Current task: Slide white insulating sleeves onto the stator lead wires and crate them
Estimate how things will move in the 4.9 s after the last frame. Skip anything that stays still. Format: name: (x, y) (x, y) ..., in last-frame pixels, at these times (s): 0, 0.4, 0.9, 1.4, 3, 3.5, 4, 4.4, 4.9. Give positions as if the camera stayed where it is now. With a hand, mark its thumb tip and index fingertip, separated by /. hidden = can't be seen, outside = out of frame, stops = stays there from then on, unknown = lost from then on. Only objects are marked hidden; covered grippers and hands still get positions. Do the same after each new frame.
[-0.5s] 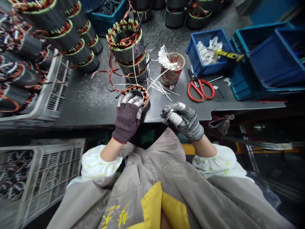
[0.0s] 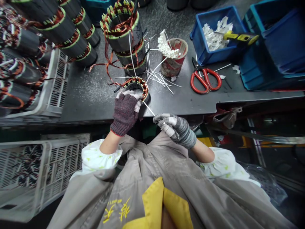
copper-wound stator: (136, 92) (135, 91) (135, 91) (134, 92) (147, 100) (142, 96) stops
red-handled scissors: (203, 77) (203, 77) (203, 77) (203, 77) (203, 77) (197, 77) (183, 92) (170, 103) (174, 104)
white insulating sleeve: (149, 109) (140, 94) (143, 100) hidden hidden (169, 97) (169, 97) (158, 100) hidden
left hand: (138, 103)/(142, 97) (139, 101)/(139, 90) (140, 100)/(142, 95) (141, 104)/(144, 98) (150, 111)/(150, 109) (140, 104)/(140, 99) (141, 104)/(141, 104) stops
right hand: (162, 126)/(158, 127) (147, 110)/(143, 111) (144, 99)/(145, 100) (142, 100)/(143, 100) unknown

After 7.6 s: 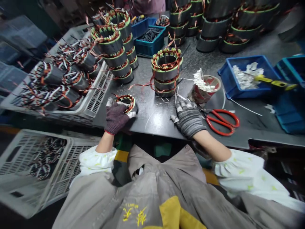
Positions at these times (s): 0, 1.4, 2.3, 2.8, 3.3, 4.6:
copper-wound stator: (126, 106) (116, 94) stops
copper-wound stator: (167, 64) (166, 59) (163, 116) (165, 117) stops
left hand: (134, 111)/(129, 108) (174, 64)/(168, 65) (161, 131)/(169, 123) (142, 112)/(147, 106) (161, 126)/(166, 120) (168, 124)/(169, 118)
right hand: (166, 117)/(169, 106) (174, 125)/(171, 120) (172, 125)/(169, 116) (188, 107)/(185, 105) unknown

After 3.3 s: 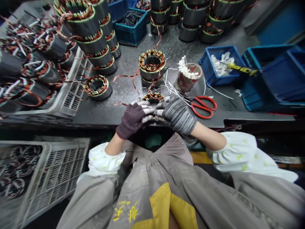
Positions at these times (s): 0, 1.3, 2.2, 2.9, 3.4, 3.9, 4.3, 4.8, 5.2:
copper-wound stator: (153, 106) (153, 105) (153, 103) (153, 103) (152, 104) (162, 111) (156, 112) (152, 109) (152, 108)
white insulating sleeve: hidden (167, 120) (164, 111) (171, 118) (163, 114) (182, 110) (182, 96) hidden hidden
left hand: (151, 116)/(155, 110) (157, 114)/(157, 108) (158, 112)/(160, 107) (161, 114)/(161, 109) (155, 115)/(154, 112) (158, 123)/(160, 116) (159, 121)/(161, 119) (154, 121)/(160, 116) (158, 118)/(161, 113)

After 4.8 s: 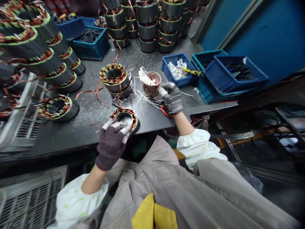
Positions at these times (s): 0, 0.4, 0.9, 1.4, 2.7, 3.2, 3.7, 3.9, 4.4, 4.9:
white insulating sleeve: hidden (163, 86) (143, 127) (140, 127) (138, 128) (134, 129) (144, 125) (147, 124) (146, 113) (121, 94)
left hand: (127, 133)/(131, 128) (130, 130)/(132, 124) (128, 131)/(131, 127) (129, 131)/(131, 126) (134, 133)/(136, 126) (134, 131)/(133, 123) (131, 133)/(131, 127) (119, 134)/(124, 128) (122, 136)/(127, 132) (127, 132)/(131, 127)
right hand: (155, 90)/(155, 90) (175, 76)/(175, 79) (157, 147)/(151, 149) (152, 146)/(145, 148) (134, 130)/(136, 130) (135, 129)/(139, 134) (129, 120)/(130, 124) (132, 132)/(126, 127) (136, 121)/(133, 118) (157, 79)/(157, 81)

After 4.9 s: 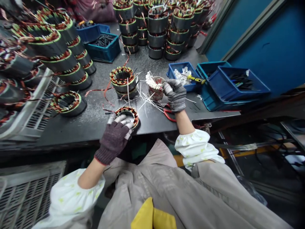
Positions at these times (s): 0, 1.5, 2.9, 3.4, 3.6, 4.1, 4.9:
white insulating sleeve: (128, 93) (127, 88) hidden (126, 89) (126, 89) (126, 89) (131, 106)
white insulating sleeve: (160, 85) (134, 118) (133, 121) (134, 125) (137, 127) (144, 132) (158, 104)
right hand: (162, 82)/(163, 84) (130, 120)/(130, 117) (138, 126)/(134, 126) (133, 126)/(134, 126) (133, 125)/(134, 125) (138, 118)/(139, 126) (131, 116)/(132, 122)

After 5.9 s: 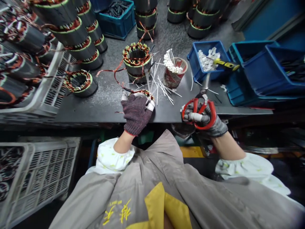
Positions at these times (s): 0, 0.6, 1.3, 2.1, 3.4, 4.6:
copper-wound stator: (142, 103) (143, 103) (139, 103) (139, 104) (66, 75) (59, 74)
copper-wound stator: (137, 59) (137, 59) (137, 59) (137, 59) (137, 59) (145, 107)
red-handled scissors: (178, 106) (167, 111) (170, 104) (185, 99) (189, 102) (189, 102)
left hand: (154, 102)/(150, 105) (142, 112)/(142, 111) (140, 113)/(142, 111) (154, 114)/(157, 100) (86, 87)/(75, 82) (157, 116)/(151, 109)

